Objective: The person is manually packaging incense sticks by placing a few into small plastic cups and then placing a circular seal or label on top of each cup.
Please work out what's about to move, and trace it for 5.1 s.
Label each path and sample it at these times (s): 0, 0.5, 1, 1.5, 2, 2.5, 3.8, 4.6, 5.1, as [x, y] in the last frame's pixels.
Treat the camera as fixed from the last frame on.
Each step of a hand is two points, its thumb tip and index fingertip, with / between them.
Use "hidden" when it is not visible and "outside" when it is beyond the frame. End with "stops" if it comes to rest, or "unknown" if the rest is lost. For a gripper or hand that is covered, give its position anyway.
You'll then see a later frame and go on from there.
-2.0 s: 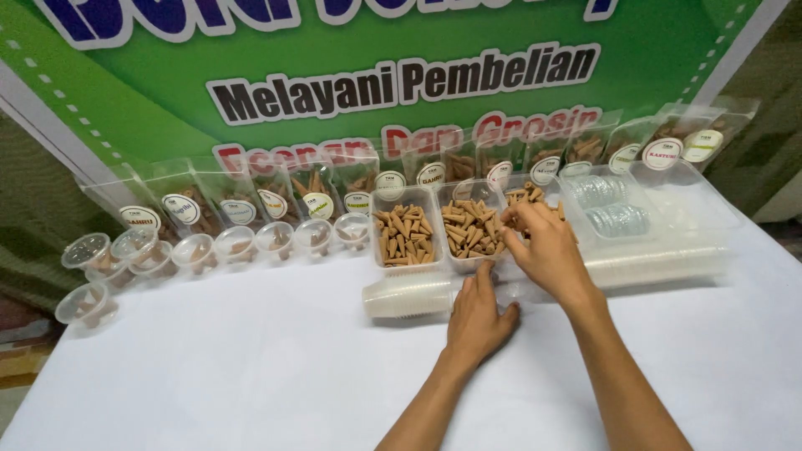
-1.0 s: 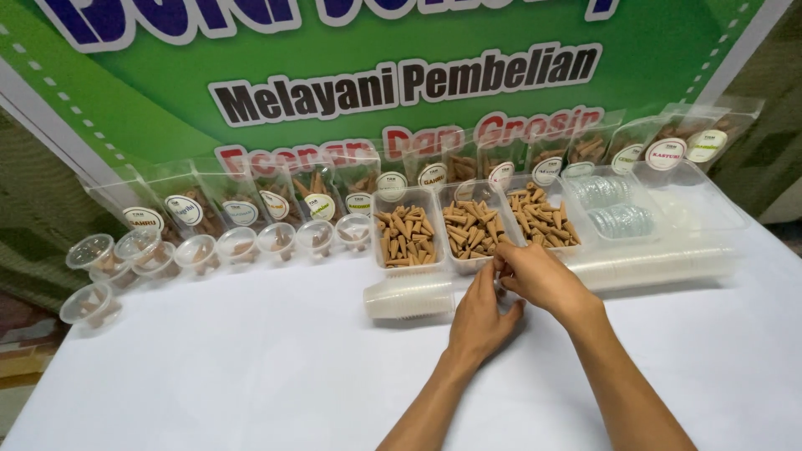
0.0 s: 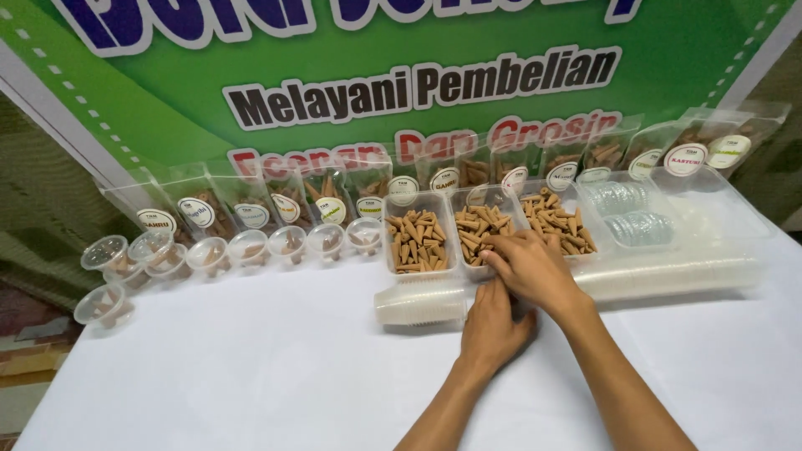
brown incense cone: hidden hidden [482, 259] [533, 287] [528, 290] [528, 293] hidden hidden hidden
brown incense cone: hidden hidden hidden hidden hidden hidden hidden [505, 242] [528, 295]
left hand: [533, 314]/[511, 277] [535, 315]/[514, 284] [534, 315]/[511, 280] [537, 319]/[517, 271] [540, 316]/[520, 267] [538, 317]/[518, 269] [540, 317]/[517, 293] [536, 317]/[514, 277] [538, 318]/[518, 267]
right hand: [484, 252]/[485, 245] [479, 255]/[481, 256] [482, 256]/[491, 253] [543, 281]/[540, 279] [536, 283]/[541, 284] [538, 280]/[533, 275] [478, 251]/[480, 253] [503, 244]/[500, 239] [543, 297]/[534, 287]

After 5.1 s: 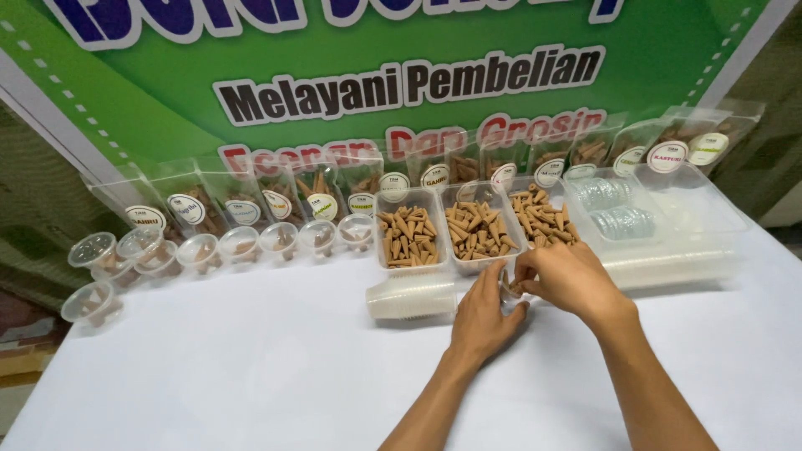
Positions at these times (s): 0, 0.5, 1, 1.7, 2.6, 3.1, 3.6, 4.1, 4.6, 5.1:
small clear plastic cup: [511, 297] [510, 299] [513, 293] [510, 297] [509, 296] [512, 295] [517, 291] [536, 288] [617, 322] [617, 316]
brown incense cone: hidden hidden hidden hidden [480, 254] [519, 280] [519, 281] [541, 280] hidden hidden
left hand: [525, 309]/[505, 260] [522, 309]/[506, 261] [524, 308]/[506, 261] [521, 305]/[504, 277] [523, 302]/[504, 272] [525, 307]/[505, 259] [527, 306]/[507, 259] [550, 306]/[525, 257] [629, 335]/[613, 289] [626, 332]/[610, 287]
right hand: [529, 288]/[521, 279] [527, 290]/[524, 286] [528, 256]/[521, 252] [482, 241]/[485, 250] [482, 255]/[486, 260] [536, 274]/[531, 266] [536, 284]/[534, 278] [556, 287]/[547, 288] [663, 222]/[651, 218] [614, 219]/[607, 219]

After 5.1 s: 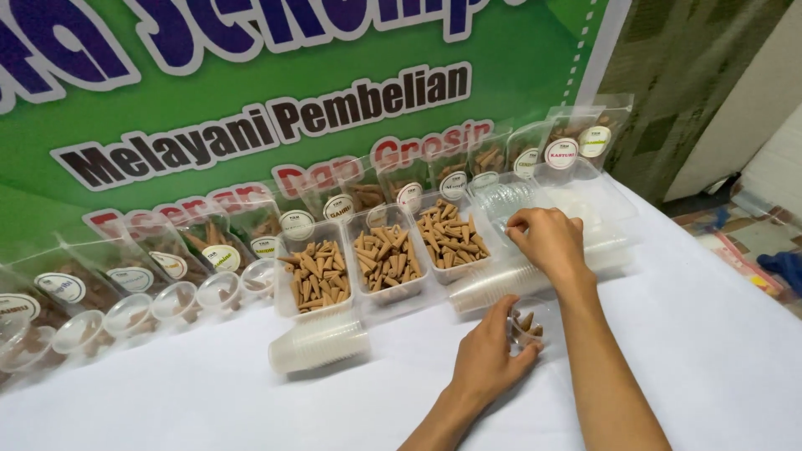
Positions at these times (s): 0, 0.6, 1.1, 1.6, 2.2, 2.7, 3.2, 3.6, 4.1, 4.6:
small clear plastic cup: [526, 331] [527, 331] [528, 332] [527, 333] [528, 333] [522, 337] [396, 380] [384, 379] [384, 379] [392, 369]
round clear plastic lid: hidden hidden hidden hidden [520, 222] [535, 218] [418, 339] [407, 355] [403, 371] [400, 369]
left hand: [536, 346]/[517, 300] [536, 346]/[518, 302] [537, 347]/[517, 300] [536, 349]/[518, 303] [536, 349]/[519, 303] [533, 354]/[515, 304] [403, 400]/[378, 346] [389, 400]/[362, 347] [358, 388]/[356, 359] [371, 389]/[366, 361]
right hand: [515, 229]/[510, 229] [508, 229]/[511, 233] [516, 233]/[513, 227] [520, 229]/[518, 229] [524, 225]/[518, 214] [532, 206]/[533, 197] [429, 318]/[426, 307] [416, 339]/[413, 331] [407, 349]/[403, 342] [407, 350]/[403, 341]

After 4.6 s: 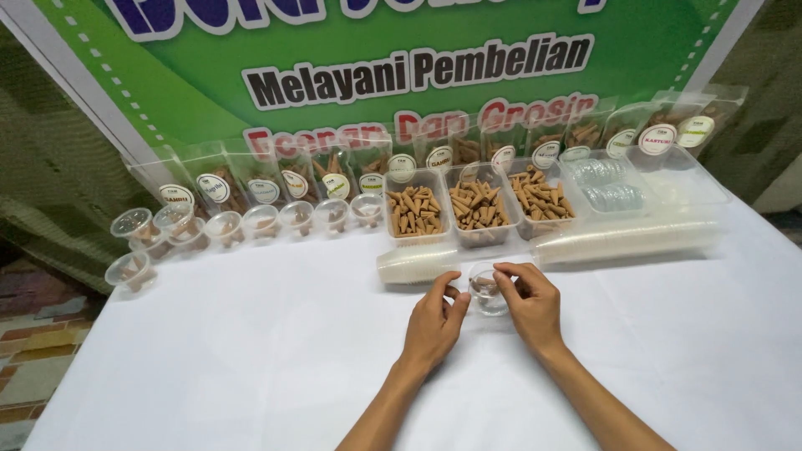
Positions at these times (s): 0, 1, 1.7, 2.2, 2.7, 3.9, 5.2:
round clear plastic lid: [487, 288] [479, 311] [479, 309] [483, 306] [478, 311] stops
left hand: [467, 293]/[459, 276] [466, 293]/[468, 292] [467, 295]/[465, 289] [479, 303]/[474, 289] [470, 298]/[471, 294] [468, 295]/[466, 291] [465, 294]/[464, 289]
right hand: [496, 273]/[494, 265] [478, 290]/[476, 283] [480, 290]/[481, 282] [480, 289]/[481, 282] [477, 296]/[473, 286] [478, 291]/[473, 281] [478, 289]/[475, 281]

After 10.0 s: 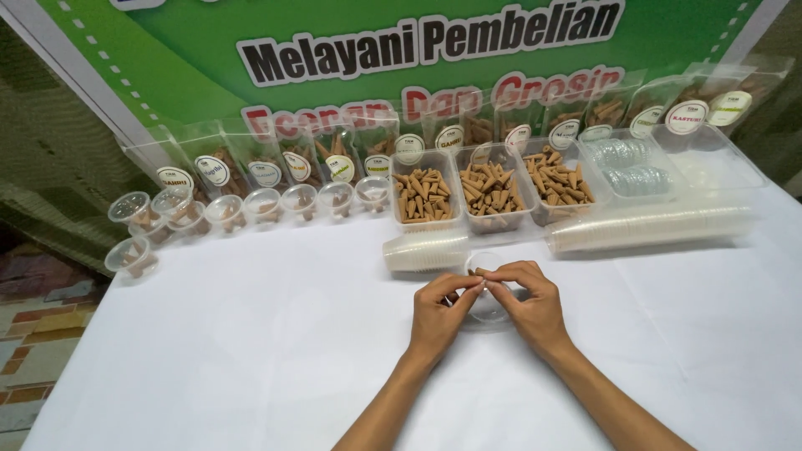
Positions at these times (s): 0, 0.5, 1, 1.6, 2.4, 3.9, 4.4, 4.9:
small clear plastic cup: [484, 276] [484, 276] [484, 276] [481, 287] [464, 290] [463, 287] [467, 285] [472, 285]
round clear plastic lid: [487, 302] [490, 302] [488, 299] [526, 266] [474, 271] [465, 274] [469, 275] [474, 278]
left hand: [482, 287]/[482, 282] [480, 288]/[483, 281] [480, 285]/[479, 279] [489, 289]/[476, 277] [482, 292]/[461, 268] [471, 275]/[458, 265] [469, 281]/[455, 259] [479, 286]/[466, 257]
right hand: [486, 284]/[483, 276] [488, 281]/[484, 271] [489, 282]/[486, 270] [547, 252]/[550, 246] [483, 285]/[469, 263] [488, 287]/[479, 280] [480, 284]/[482, 268] [469, 301]/[477, 262]

